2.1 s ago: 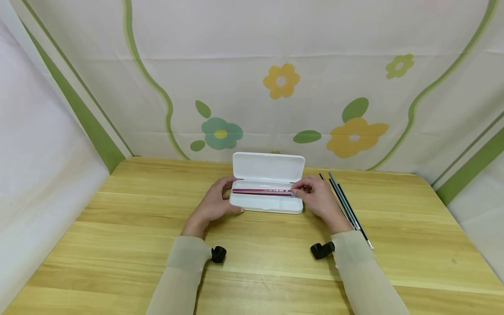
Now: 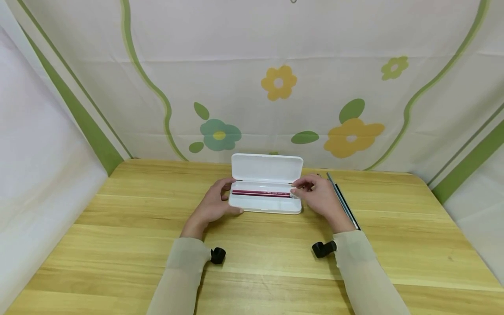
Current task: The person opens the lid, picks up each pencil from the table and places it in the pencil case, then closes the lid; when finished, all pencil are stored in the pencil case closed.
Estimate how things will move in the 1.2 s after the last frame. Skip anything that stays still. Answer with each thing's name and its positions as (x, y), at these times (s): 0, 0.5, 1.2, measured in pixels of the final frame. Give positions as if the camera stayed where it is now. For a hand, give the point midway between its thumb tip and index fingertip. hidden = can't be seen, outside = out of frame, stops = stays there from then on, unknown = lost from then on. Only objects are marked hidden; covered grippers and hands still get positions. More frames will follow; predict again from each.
right hand: (294, 190) (296, 187) (326, 190)

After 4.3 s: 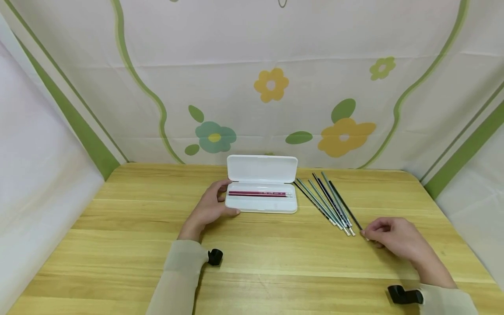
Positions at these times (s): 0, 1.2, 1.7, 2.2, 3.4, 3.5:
black striped pencil: (348, 210) (352, 204) (354, 197) (353, 193) (323, 180) (314, 181)
right hand: (367, 234) (372, 227) (378, 220) (379, 215) (354, 197) (347, 194)

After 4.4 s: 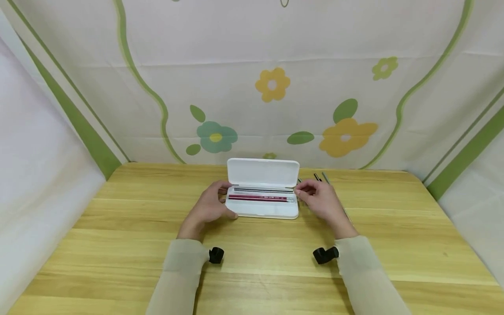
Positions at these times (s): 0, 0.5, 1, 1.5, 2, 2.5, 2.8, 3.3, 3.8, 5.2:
right hand: (297, 192) (292, 193) (290, 195) (289, 195) (289, 194) (289, 195) (289, 195) (289, 195) (292, 190) (351, 211)

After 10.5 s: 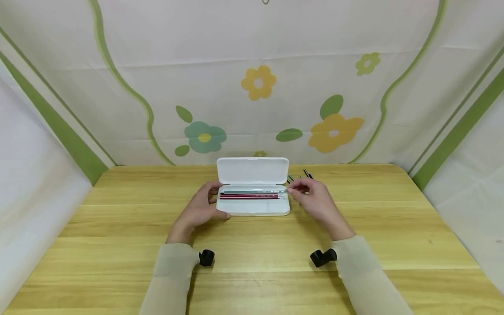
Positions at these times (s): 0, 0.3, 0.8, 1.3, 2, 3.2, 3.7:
right hand: (289, 191) (285, 190) (283, 186) (280, 185) (279, 187) (284, 187) (312, 192)

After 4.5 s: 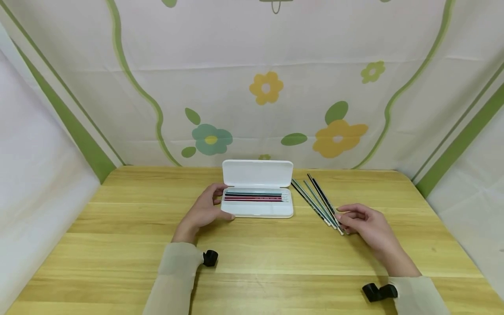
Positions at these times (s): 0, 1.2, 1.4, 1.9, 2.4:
right hand: (339, 213) (342, 219) (342, 221) stops

